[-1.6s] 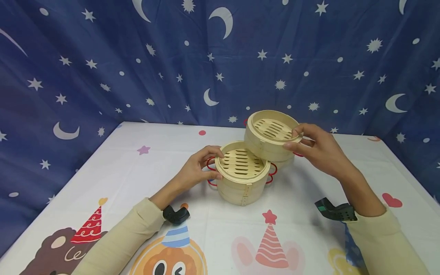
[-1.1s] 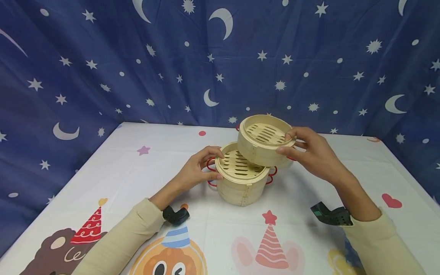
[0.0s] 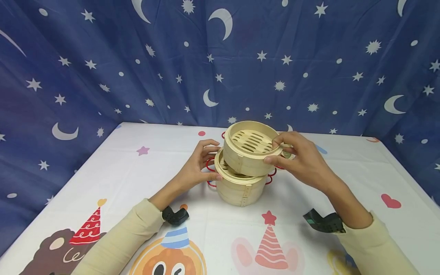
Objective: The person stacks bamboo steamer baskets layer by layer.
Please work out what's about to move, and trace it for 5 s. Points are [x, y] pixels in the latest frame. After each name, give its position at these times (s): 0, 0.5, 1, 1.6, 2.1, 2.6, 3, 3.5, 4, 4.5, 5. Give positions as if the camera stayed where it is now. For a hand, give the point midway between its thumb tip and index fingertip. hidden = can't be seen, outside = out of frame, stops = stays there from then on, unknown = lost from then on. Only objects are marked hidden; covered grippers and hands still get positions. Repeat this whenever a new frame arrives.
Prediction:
bamboo steamer basket with red handles: [252, 147] [248, 151] [247, 151] [245, 152] stops
right hand: [269, 155] [265, 159] [264, 160] [263, 161] [264, 163] [264, 156] [265, 154] [266, 152] [268, 150] stops

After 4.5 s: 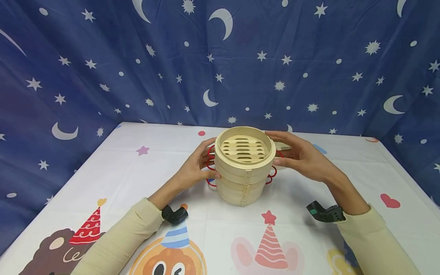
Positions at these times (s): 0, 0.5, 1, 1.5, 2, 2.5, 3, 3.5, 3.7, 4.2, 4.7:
right hand: [268, 149] [268, 148] [268, 148] [284, 141] [295, 143] [286, 155] [282, 163] [279, 164] [279, 164] [280, 164] [285, 157]

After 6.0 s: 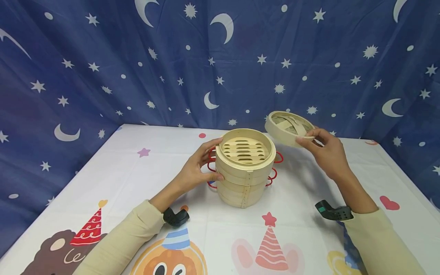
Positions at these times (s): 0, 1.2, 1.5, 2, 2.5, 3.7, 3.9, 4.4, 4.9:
woven bamboo steamer lid: [289, 129] [283, 124] [279, 126] [272, 129] [265, 132] [250, 139] [249, 139] [246, 141] [246, 141]
left hand: [222, 158] [222, 158] [222, 158] [221, 158] [221, 157] [220, 151] stops
right hand: [301, 139] [299, 137] [296, 140] [289, 142] [283, 144] [271, 150] stops

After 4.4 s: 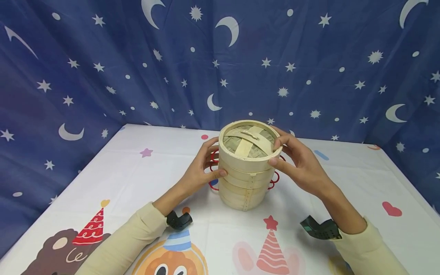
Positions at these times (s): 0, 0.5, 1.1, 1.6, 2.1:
right hand: [272, 157] [272, 154] [274, 148] [275, 147] [275, 144]

